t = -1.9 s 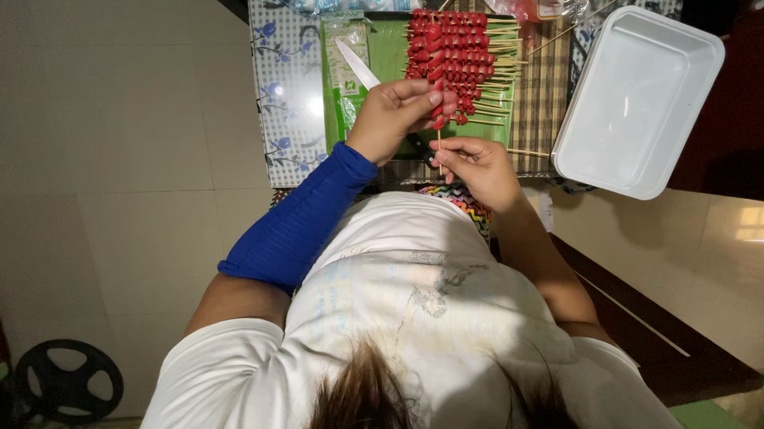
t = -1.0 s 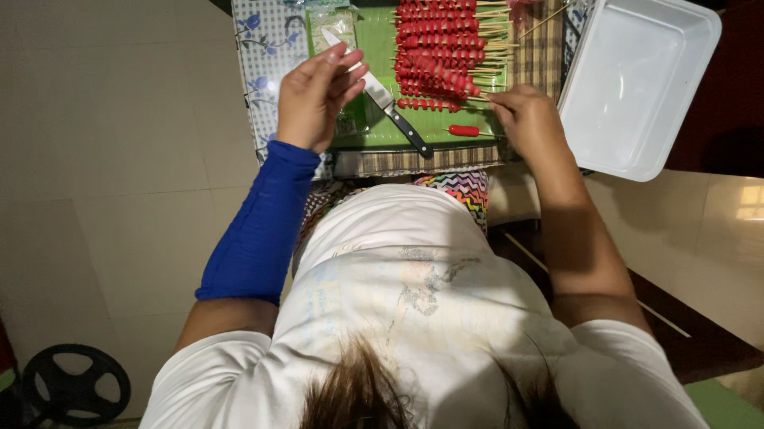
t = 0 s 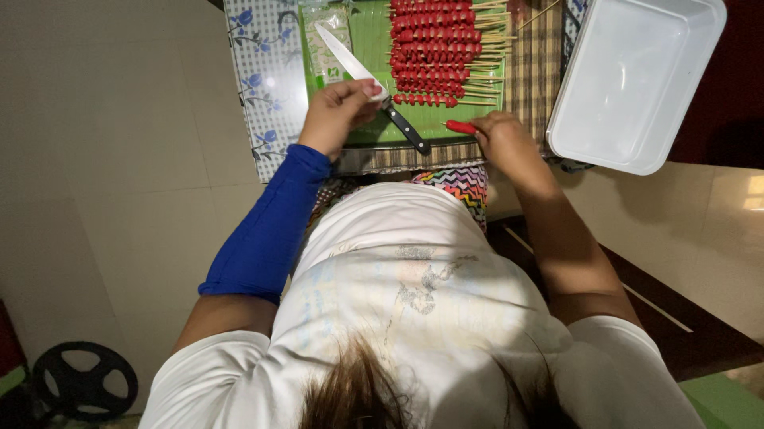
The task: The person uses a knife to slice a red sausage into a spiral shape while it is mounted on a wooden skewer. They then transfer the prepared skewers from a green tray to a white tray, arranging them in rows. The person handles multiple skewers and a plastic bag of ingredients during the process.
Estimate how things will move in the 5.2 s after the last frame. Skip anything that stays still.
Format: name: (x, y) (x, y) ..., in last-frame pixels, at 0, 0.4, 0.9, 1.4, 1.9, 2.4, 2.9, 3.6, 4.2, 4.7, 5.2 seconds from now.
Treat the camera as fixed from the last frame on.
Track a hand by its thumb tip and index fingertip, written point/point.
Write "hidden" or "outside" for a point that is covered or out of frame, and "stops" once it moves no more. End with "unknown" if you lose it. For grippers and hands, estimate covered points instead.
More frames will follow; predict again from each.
red sausage on a wooden skewer: (462, 127) (427, 115) (343, 56) (338, 46) (360, 45) (367, 47) (372, 54) (371, 48) (375, 60) (387, 69) (396, 70)
black-handled kitchen knife: (374, 91) (374, 91) (375, 88) (395, 92) (443, 78) (445, 88) (443, 92) (446, 90) (448, 92) (451, 93) (460, 97)
left hand: (366, 89)/(374, 85) (398, 122)/(402, 111) (349, 71)/(347, 56) (331, 65)/(337, 47) (347, 62)/(359, 31) (355, 67)/(368, 34) (359, 69)/(372, 37) (358, 62)/(374, 28) (368, 75)/(383, 33) (377, 88)/(389, 44) (376, 79)/(391, 49)
right hand: (476, 135)/(471, 122) (437, 134)/(436, 109) (400, 133)/(406, 104) (423, 136)/(415, 113) (483, 152)/(480, 123) (485, 161)/(483, 136) (487, 163)/(488, 144) (490, 163)/(491, 142) (490, 165)/(490, 144) (491, 162)/(492, 144) (494, 170)/(494, 149)

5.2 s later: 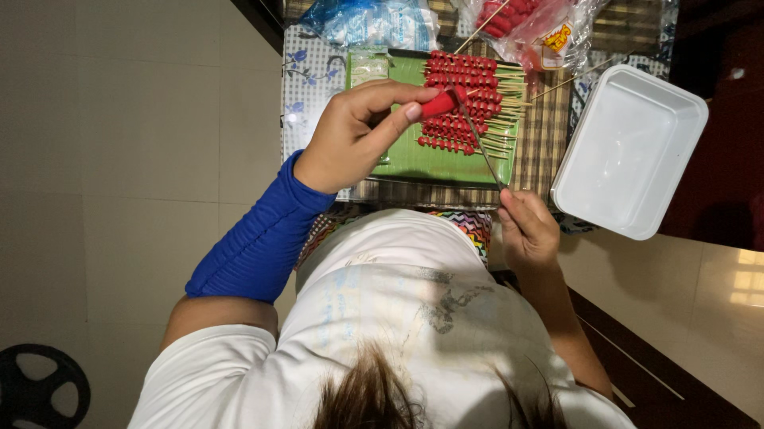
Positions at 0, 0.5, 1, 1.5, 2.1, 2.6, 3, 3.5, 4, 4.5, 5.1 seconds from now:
red sausage on a wooden skewer: (441, 102) (441, 107) (448, 108) (450, 121) (453, 125) (451, 127) (453, 122) (451, 116) (447, 113) (452, 110) (457, 102)
left hand: (418, 112)/(433, 91) (429, 120)/(438, 93) (428, 118)/(434, 86) (433, 127)/(437, 105) (434, 139)/(435, 116) (432, 141)/(432, 119) (433, 137)/(434, 114) (434, 129)/(437, 101) (434, 119)/(438, 102) (439, 127)/(442, 99) (439, 119)/(443, 95)

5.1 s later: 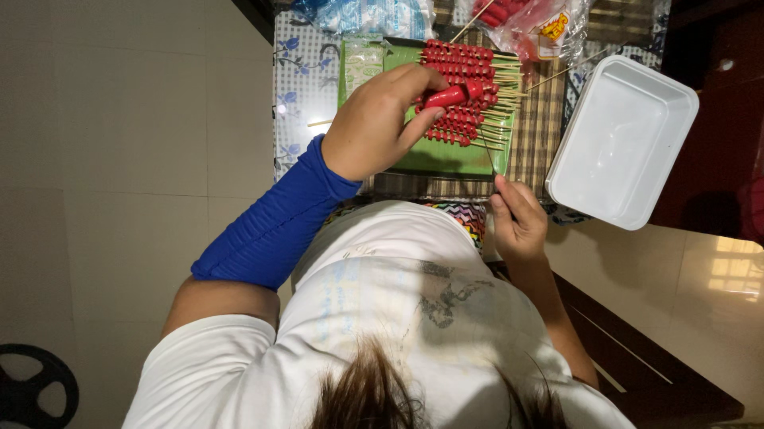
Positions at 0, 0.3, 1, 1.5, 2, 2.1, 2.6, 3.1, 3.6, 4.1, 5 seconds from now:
right hand: (494, 199)/(499, 179) (494, 201)/(500, 181) (498, 201)/(504, 181) (499, 202)/(502, 183) (497, 198)/(501, 177) (496, 196)/(499, 174) (492, 193)/(493, 172) (487, 191)/(489, 169) (486, 188)/(489, 166) stops

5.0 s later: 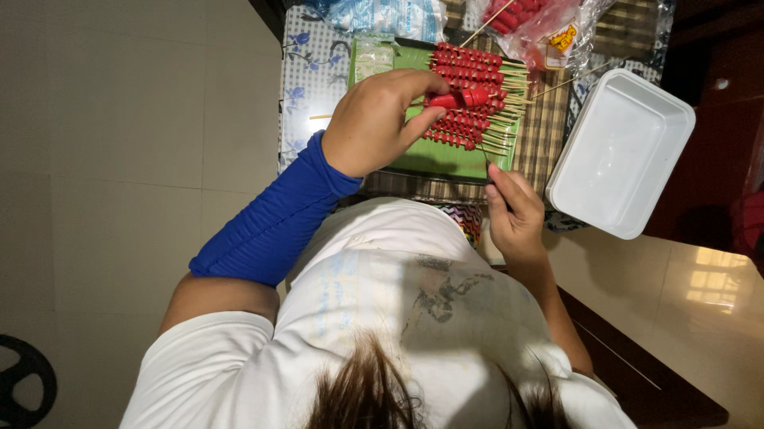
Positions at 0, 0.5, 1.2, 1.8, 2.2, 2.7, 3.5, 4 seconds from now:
red sausage on a wooden skewer: (458, 99) (462, 94) (467, 100) (472, 98) (477, 98) (481, 95) stops
left hand: (440, 110)/(442, 89) (439, 107)/(444, 78) (447, 113)/(446, 95) (451, 112)/(454, 91) (453, 115)/(457, 92) stops

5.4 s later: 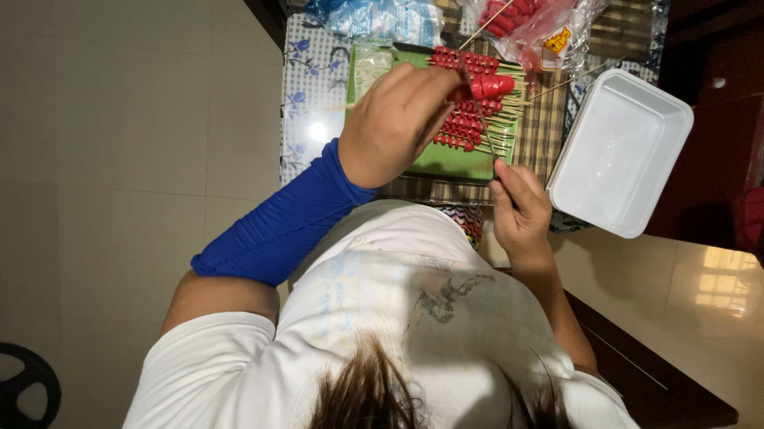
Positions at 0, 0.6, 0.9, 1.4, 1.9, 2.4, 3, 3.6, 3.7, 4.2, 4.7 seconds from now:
left hand: (448, 105)/(455, 75) (443, 97)/(451, 74) (441, 92)/(449, 67) (447, 90)/(447, 70) (451, 104)/(445, 87) (451, 95)/(445, 74) (452, 101)/(444, 94) (449, 105)/(442, 98) (444, 98)/(438, 90) (444, 103)/(441, 81) (444, 103)/(450, 83)
right hand: (491, 184)/(497, 162) (493, 186)/(499, 163) (493, 190)/(498, 167) (490, 196)/(495, 174) (492, 193)/(496, 170) (492, 199)/(496, 174) (494, 192)/(498, 170) (494, 199)/(499, 177) (495, 200)/(499, 180) (496, 202)/(500, 180) (494, 212)/(498, 187)

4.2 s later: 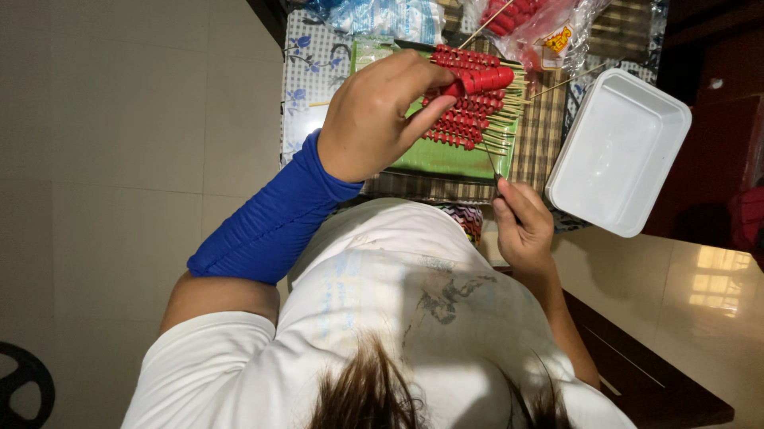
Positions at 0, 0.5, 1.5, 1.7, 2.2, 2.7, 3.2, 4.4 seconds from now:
red sausage on a wooden skewer: (480, 81) (480, 85) (481, 76) (484, 83) (487, 89) (489, 81) (497, 88) (489, 87)
left hand: (446, 103)/(443, 80) (446, 103)/(452, 82) (454, 92)/(449, 68) (455, 102)/(451, 79) (453, 101)/(448, 85) (457, 99)/(451, 82) (464, 102)/(461, 83) (462, 111)/(458, 80)

